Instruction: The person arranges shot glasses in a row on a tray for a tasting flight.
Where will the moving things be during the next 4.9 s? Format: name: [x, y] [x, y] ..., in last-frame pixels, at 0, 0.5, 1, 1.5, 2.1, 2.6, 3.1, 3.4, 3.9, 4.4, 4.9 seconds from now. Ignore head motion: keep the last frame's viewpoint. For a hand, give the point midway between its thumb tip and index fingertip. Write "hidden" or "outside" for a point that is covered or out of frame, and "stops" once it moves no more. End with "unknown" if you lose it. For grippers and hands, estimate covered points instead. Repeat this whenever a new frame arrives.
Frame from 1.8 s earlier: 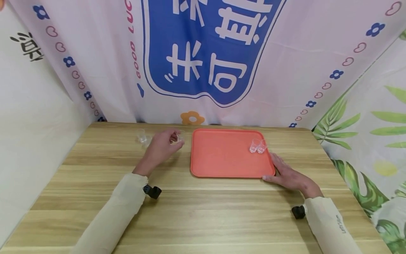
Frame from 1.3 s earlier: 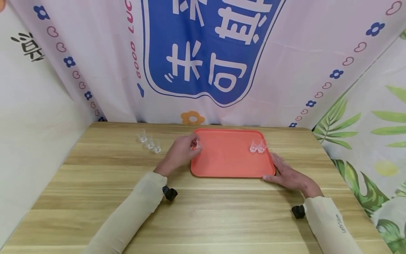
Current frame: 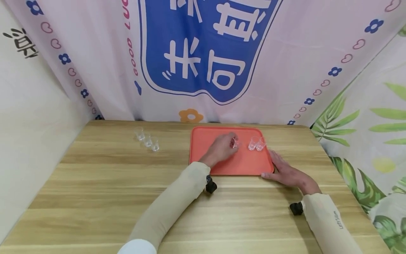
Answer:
clear shot glass: [235, 143] [241, 143] stops
left hand: [233, 143] [237, 142] [239, 142] [239, 142] [239, 142] [233, 140] [225, 140] [220, 139] [206, 137] [188, 133] [167, 126]

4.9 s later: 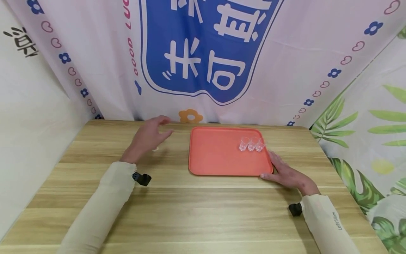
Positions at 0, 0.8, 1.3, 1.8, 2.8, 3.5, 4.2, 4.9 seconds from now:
clear shot glass: [140, 135] [140, 135] [140, 135] [140, 135] [139, 134] [135, 133] [139, 124] [164, 128]
left hand: [167, 126] [140, 123] [135, 126] [134, 128] [134, 133] [132, 132] [134, 123] [161, 128]

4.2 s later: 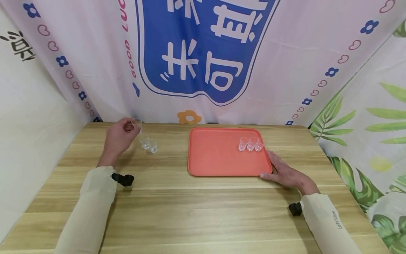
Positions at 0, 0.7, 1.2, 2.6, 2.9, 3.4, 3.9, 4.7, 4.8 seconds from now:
clear shot glass: [137, 126] [163, 130] [179, 133] [219, 144] [224, 144] [231, 144] [234, 145] stops
left hand: [133, 125] [159, 129] [176, 134] [215, 145] [221, 144] [228, 144] stops

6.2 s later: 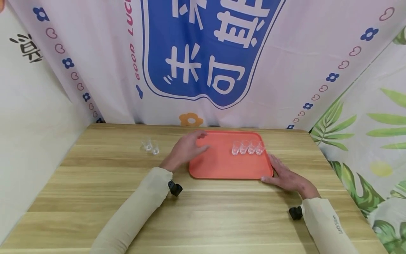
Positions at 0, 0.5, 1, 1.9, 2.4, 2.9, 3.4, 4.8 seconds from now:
clear shot glass: [148, 145] [148, 145] [148, 145] [148, 145] [148, 145] [146, 144] [146, 143] [147, 133]
left hand: [203, 141] [187, 136] [171, 134] [144, 133] [142, 139] [142, 140] [142, 140] [143, 132]

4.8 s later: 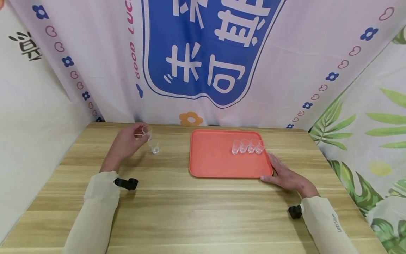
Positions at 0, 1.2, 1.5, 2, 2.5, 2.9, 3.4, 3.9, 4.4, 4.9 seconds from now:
clear shot glass: [147, 132] [179, 136] [187, 138] [196, 143] [206, 146] [214, 146] [223, 146] [227, 146] stops
left hand: [143, 131] [176, 136] [185, 138] [194, 143] [203, 147] [212, 148] [221, 146] stops

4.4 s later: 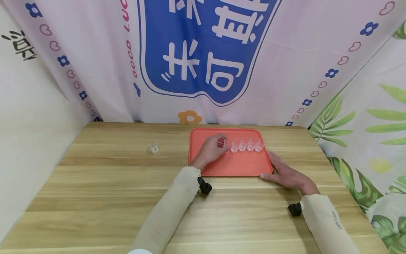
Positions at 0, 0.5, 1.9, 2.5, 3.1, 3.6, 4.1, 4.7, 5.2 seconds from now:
left hand: [223, 143] [222, 143] [199, 139] [181, 136] [161, 135] [151, 138] [149, 142] [149, 145] [150, 146]

